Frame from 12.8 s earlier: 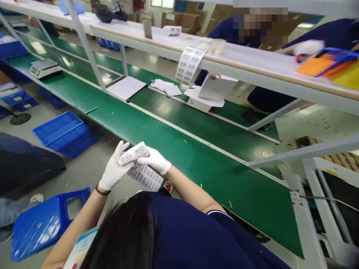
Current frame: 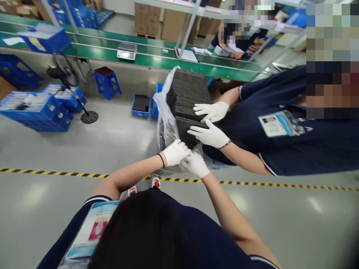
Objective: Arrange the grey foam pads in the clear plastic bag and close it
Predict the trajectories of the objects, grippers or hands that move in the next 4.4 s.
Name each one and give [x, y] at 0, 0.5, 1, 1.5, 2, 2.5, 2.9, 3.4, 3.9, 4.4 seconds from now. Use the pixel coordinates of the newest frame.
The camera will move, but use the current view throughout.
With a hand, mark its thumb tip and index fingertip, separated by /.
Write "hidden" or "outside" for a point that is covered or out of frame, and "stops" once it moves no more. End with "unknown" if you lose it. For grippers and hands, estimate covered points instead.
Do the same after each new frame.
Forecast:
clear plastic bag: [167, 134] [159, 132] [156, 130] [156, 135] [159, 126] stops
bunch of dark grey foam pads: hidden [183, 155] [183, 155] [183, 155] [187, 159] [185, 162] stops
left hand: [184, 159]/[189, 154] [164, 161]/[162, 162] [158, 165]/[155, 167] [148, 173]/[151, 171] [168, 173]/[168, 172] [169, 160]/[171, 168] [165, 160]/[171, 166] [162, 158]/[171, 165] stops
right hand: [181, 163]/[182, 159] [193, 174]/[191, 164] [202, 174]/[199, 177] [191, 181]/[191, 177] [177, 168]/[176, 164] [172, 167]/[177, 158] [170, 168]/[173, 163] [170, 167]/[172, 165] [166, 159]/[174, 151] [167, 159]/[171, 157]

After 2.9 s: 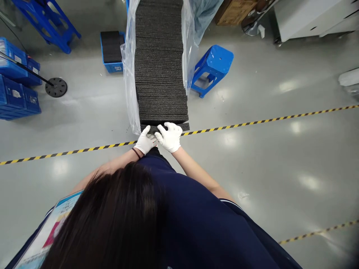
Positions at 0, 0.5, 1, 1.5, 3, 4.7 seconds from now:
bunch of dark grey foam pads: [164, 127] [164, 127] [163, 126] [163, 124] [161, 120] [163, 113]
right hand: [155, 132]/[159, 126] [155, 132]/[157, 128] [148, 124]/[157, 112] [149, 125]/[154, 120] [145, 120]/[151, 111] [140, 107]/[147, 95]

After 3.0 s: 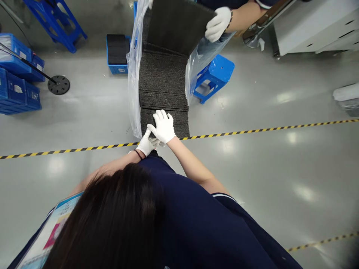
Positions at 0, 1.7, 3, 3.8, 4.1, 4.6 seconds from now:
bunch of dark grey foam pads: [164, 125] [165, 120] [165, 119] [165, 118] [165, 117] [165, 115]
right hand: [148, 123]/[154, 115] [143, 110]/[151, 99] [147, 106]/[150, 102] [140, 102]/[148, 89] [142, 102]/[148, 92] [142, 104]/[147, 94]

